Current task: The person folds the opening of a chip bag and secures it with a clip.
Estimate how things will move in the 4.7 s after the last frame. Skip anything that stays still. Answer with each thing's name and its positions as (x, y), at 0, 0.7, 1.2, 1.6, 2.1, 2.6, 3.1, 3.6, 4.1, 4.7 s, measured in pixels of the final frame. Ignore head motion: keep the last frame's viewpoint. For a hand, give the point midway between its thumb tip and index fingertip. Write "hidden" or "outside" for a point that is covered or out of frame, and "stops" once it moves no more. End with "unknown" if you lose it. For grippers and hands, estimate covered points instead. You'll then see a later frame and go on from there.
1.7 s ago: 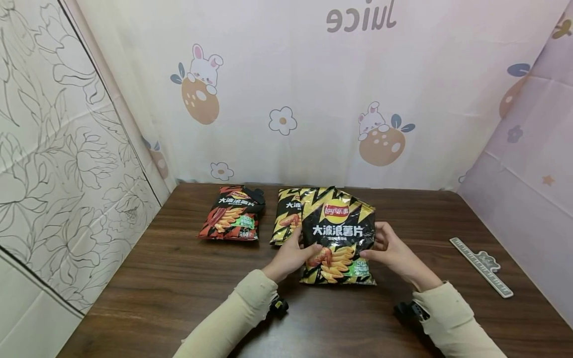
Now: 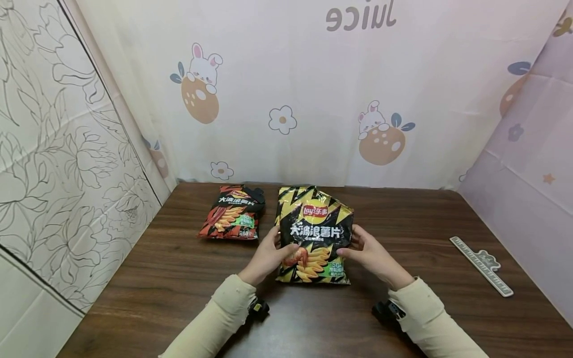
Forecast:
left hand: (300, 233) (300, 234) (299, 235) (299, 235) (300, 235) (299, 235) (299, 235) (293, 229) (284, 214) (308, 198)
right hand: (348, 240) (345, 238) (360, 215) (360, 208) stops

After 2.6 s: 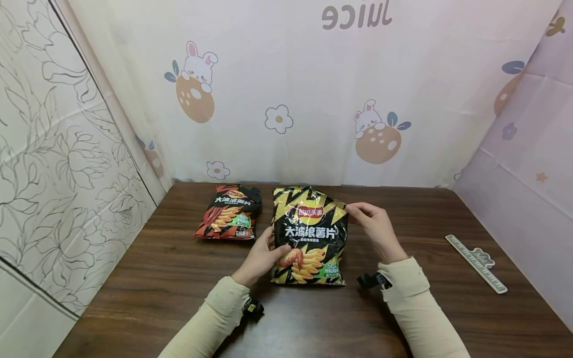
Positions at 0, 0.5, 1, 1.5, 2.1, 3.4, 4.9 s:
left hand: (296, 235) (296, 235) (290, 229) (281, 214) (305, 198) (331, 194) (329, 196)

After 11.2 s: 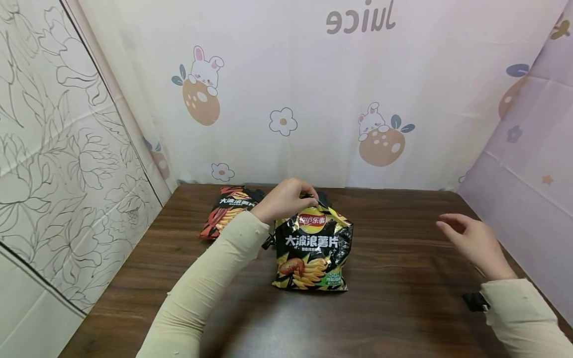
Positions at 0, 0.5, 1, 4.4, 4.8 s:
long white bag clip: (483, 265) (483, 265) (480, 266) hidden (455, 241)
right hand: (449, 221) (480, 232) (488, 241) unknown

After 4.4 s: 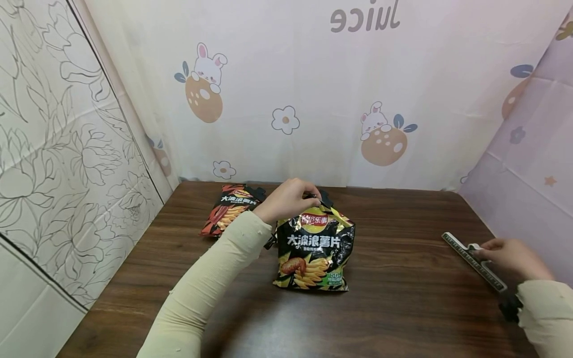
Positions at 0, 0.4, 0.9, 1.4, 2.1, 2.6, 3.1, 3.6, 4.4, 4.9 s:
long white bag clip: hidden (458, 241) (430, 218) (402, 207) (359, 203) (345, 206) (346, 209) (349, 211) (345, 217) (341, 217)

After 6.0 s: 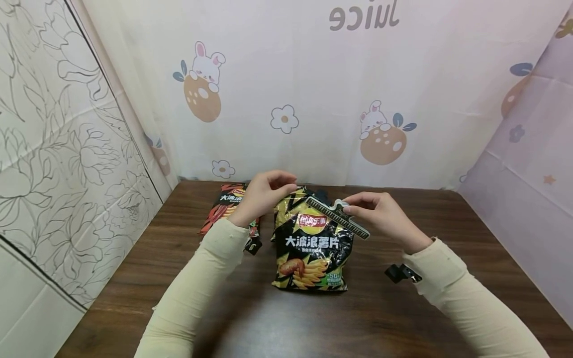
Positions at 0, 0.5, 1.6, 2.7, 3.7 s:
left hand: (306, 184) (290, 197) (302, 241) stops
right hand: (352, 207) (352, 207) (352, 206) (366, 218) (350, 244)

